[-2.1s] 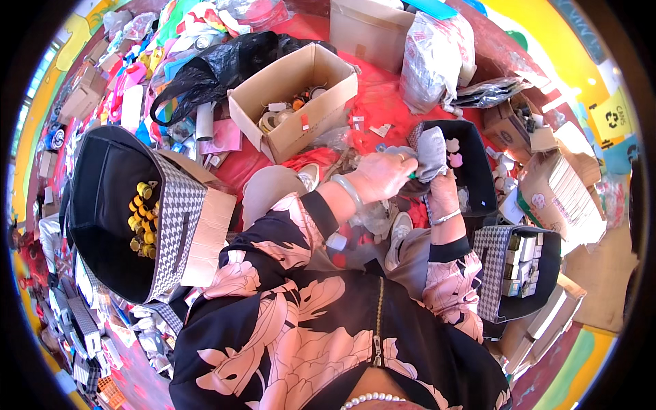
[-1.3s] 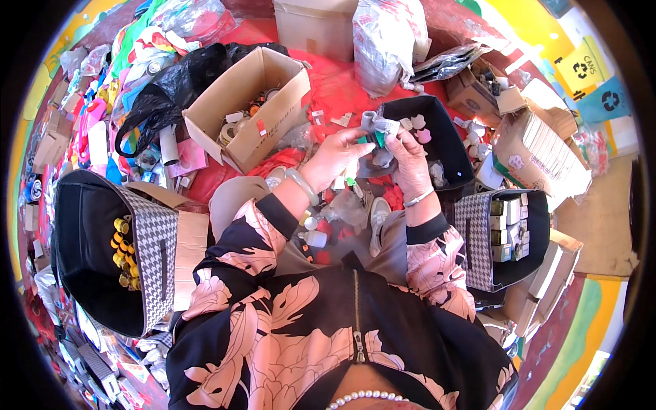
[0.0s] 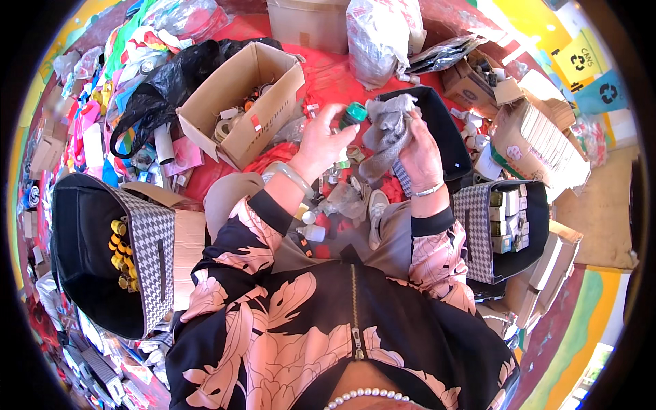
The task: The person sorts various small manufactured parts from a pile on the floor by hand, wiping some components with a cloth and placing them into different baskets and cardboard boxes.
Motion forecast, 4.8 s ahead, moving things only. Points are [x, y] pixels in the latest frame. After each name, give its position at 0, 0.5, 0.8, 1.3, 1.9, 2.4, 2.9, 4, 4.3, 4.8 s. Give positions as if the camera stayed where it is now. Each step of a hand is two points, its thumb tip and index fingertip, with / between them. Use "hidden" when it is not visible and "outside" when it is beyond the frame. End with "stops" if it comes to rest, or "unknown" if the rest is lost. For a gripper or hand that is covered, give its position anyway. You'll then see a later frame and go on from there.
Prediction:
grey cloth: [387, 131] [373, 143] [367, 137] [359, 165] [354, 172] [384, 117] [357, 112] [367, 131] [377, 138] [360, 123]
small dark bottle with green cap: [353, 115] [361, 150] [304, 137] [172, 122] [107, 248] stops
white plug with green tip: hidden hidden hidden [177, 225] [176, 172] [344, 93] hidden hidden [368, 131] [364, 128]
small white plug: hidden hidden hidden hidden [196, 190] [324, 150] [330, 169] hidden hidden [332, 165]
left hand: [360, 131]/[352, 116] [367, 159]/[368, 139] [363, 164]/[365, 150] [143, 199]/[134, 183] [153, 170]/[168, 159] [338, 102]/[338, 90] [361, 129]/[366, 124] [358, 139]/[364, 125] [360, 136]/[362, 128] [352, 127]/[355, 128]
right hand: [411, 122]/[401, 107] [383, 129]/[382, 122] [380, 134]/[374, 127] [366, 133]/[358, 134] [362, 135]/[351, 137] [422, 107]/[407, 93] [369, 131]/[368, 109] [374, 124]/[370, 114] [394, 117]/[389, 111] [364, 132]/[364, 119]

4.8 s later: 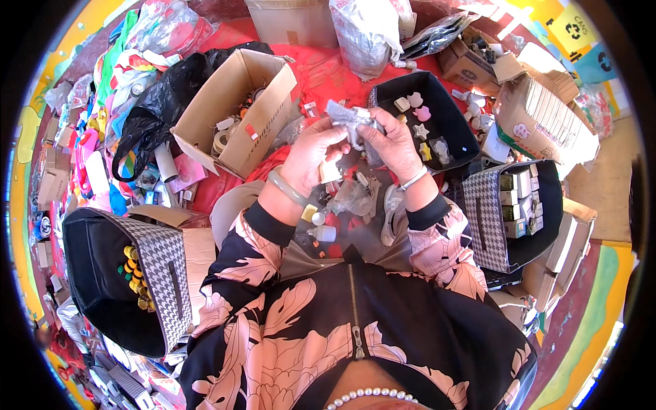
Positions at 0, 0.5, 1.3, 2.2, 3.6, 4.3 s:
grey cloth: [354, 123] [381, 127] [366, 123] [365, 121] [368, 157] [375, 133]
white plug with green tip: [358, 128] [353, 125] [356, 130] [354, 130] hidden [341, 114]
left hand: [345, 129]/[348, 129] [343, 123]/[344, 124] [358, 131]/[360, 134] [361, 142]/[355, 133] [355, 147]/[364, 133] [344, 125]/[343, 117]
right hand: [358, 131]/[357, 118] [396, 106]/[390, 95] [367, 122]/[367, 109] [366, 123]/[364, 109] [372, 125]/[364, 118] [383, 114]/[372, 108]

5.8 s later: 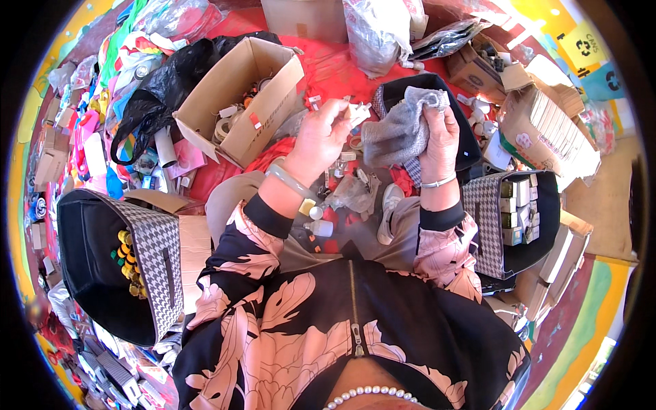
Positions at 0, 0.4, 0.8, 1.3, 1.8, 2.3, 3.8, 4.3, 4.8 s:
grey cloth: [400, 128] [375, 117] [364, 129] [360, 130] [372, 119] [378, 137] [344, 150] [369, 146] [389, 134]
white plug with green tip: [358, 114] [359, 114] [352, 106] [342, 94] [354, 112] [336, 95] hidden [364, 119] [354, 109]
left hand: [350, 121]/[352, 110] [358, 127]/[359, 119] [346, 121]/[345, 109] [339, 109]/[331, 101] [351, 125]/[350, 112] [329, 95]/[332, 93] [297, 97]/[331, 101] [347, 109]/[354, 111] [351, 119]/[349, 110]
right hand: [422, 107]/[417, 99] [374, 130]/[376, 119] [367, 141]/[367, 124] [366, 139]/[365, 122] [371, 133]/[372, 113] [398, 110]/[385, 104] [346, 141]/[345, 136] [379, 112]/[366, 121] [413, 100]/[393, 98]

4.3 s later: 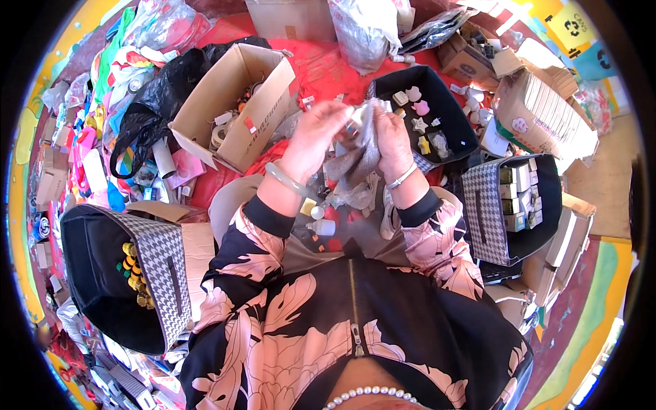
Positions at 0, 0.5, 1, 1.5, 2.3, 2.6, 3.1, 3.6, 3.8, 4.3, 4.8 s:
grey cloth: [363, 141] [381, 127] [371, 129] [366, 121] [427, 140] [401, 155] [354, 236] [365, 183] [373, 179] [431, 169] [436, 159]
white plug with green tip: [355, 115] [343, 105] [353, 116] [392, 112] [440, 110] [434, 121] stops
clear plastic bag: [353, 196] [353, 196] [353, 196] [353, 196] [353, 196] [353, 196] [348, 183] [314, 166] [327, 159] [300, 214] hidden
cream plastic part with dark cap: hidden hidden hidden hidden hidden hidden hidden hidden hidden [339, 194] [343, 177]
left hand: [337, 106]/[345, 107] [343, 116]/[339, 107] [353, 126]/[349, 114] [349, 115]/[357, 116] [313, 92]/[327, 98] [294, 94]/[309, 97] [290, 107]/[305, 110] [336, 138]/[343, 129] [331, 136]/[336, 128] [293, 186]/[283, 182] [343, 189]/[345, 180]
right hand: [370, 107]/[358, 117] [403, 92]/[383, 92] [379, 101]/[374, 98] [366, 106]/[366, 94] [453, 116]/[446, 115] [397, 145]/[398, 148] [358, 208]/[361, 197] [394, 154]/[385, 148] [402, 152]/[395, 146] [454, 136]/[446, 133] [464, 134]/[454, 131]

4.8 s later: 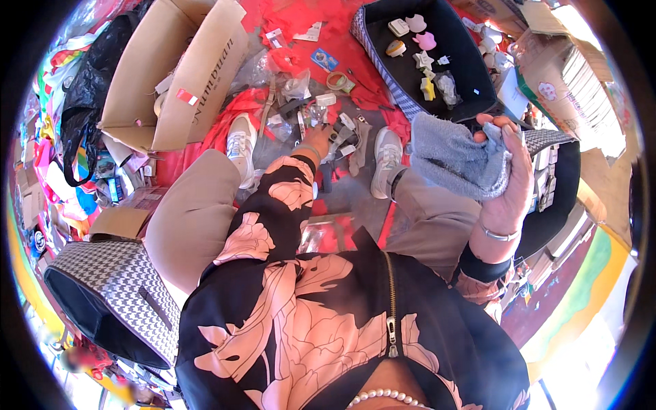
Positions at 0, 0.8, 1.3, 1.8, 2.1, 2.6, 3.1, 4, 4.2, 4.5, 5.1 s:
grey cloth: [461, 156] [455, 156] [445, 151] [465, 156] [475, 153] [482, 153] [483, 153] [477, 150] [474, 148] [473, 133] [433, 165]
cream plastic part with dark cap: [324, 134] [333, 98] [345, 113] [303, 99] hidden hidden hidden [324, 155] [336, 150] [341, 145] [322, 245]
dark grey stapler: hidden hidden hidden hidden hidden hidden hidden [353, 127] [369, 121] [375, 94] [371, 123]
left hand: [326, 140]/[329, 129] [316, 108]/[332, 107] [323, 113]/[341, 102] [289, 90]/[304, 82] [328, 115]/[325, 123] [326, 153]/[340, 143] [317, 135]/[316, 135] [341, 141]/[346, 137] [360, 135]/[371, 123] [370, 116]/[382, 100] [384, 179]/[414, 151]
right hand: [510, 131]/[497, 120] [497, 122]/[486, 113] [487, 112]/[478, 106] [515, 131]/[502, 120] [533, 141]/[523, 127] [537, 144]/[529, 127] [537, 142]/[530, 126] [528, 133]/[520, 121] [525, 131]/[517, 118] [524, 121]/[507, 99] [420, 169]/[467, 114]

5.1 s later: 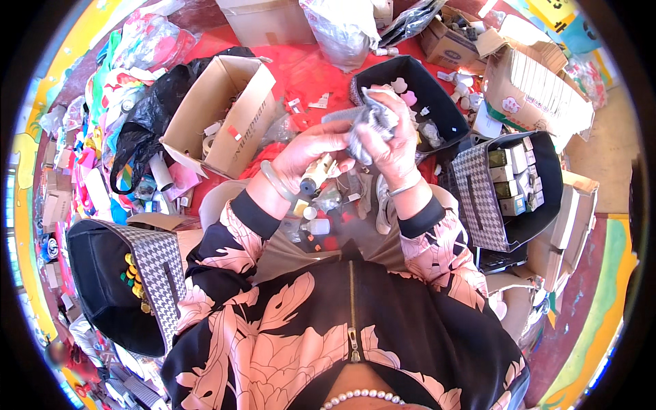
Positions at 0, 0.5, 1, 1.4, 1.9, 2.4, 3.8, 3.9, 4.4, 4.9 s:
grey cloth: [369, 123] [398, 103] [368, 117] [366, 93] [403, 113] [381, 108] [365, 125] [383, 112] [329, 118] [342, 117]
cream plastic part with dark cap: [318, 172] [321, 168] [331, 172] [332, 165] [323, 165] [324, 184] [309, 165] [291, 157] [299, 184] [309, 187]
dark grey stapler: [342, 119] [337, 105] [337, 124] [337, 116] [336, 109] [354, 134] [326, 118] [299, 109] [322, 153] [337, 156]
left hand: [347, 134]/[367, 129] [336, 132]/[337, 119] [344, 135]/[340, 117] [337, 132]/[331, 108] [330, 128]/[321, 103] [337, 154]/[340, 123] [313, 123]/[315, 105] [280, 105]/[298, 96] [312, 121]/[338, 133] [330, 129]/[349, 137]
right hand: [363, 125]/[376, 95] [440, 87]/[409, 74] [373, 95]/[375, 86] [372, 109]/[367, 81] [446, 87]/[434, 70] [391, 90]/[386, 90] [376, 108]/[372, 98] [395, 99]/[391, 87] [336, 133]/[332, 108] [351, 126]/[346, 108]

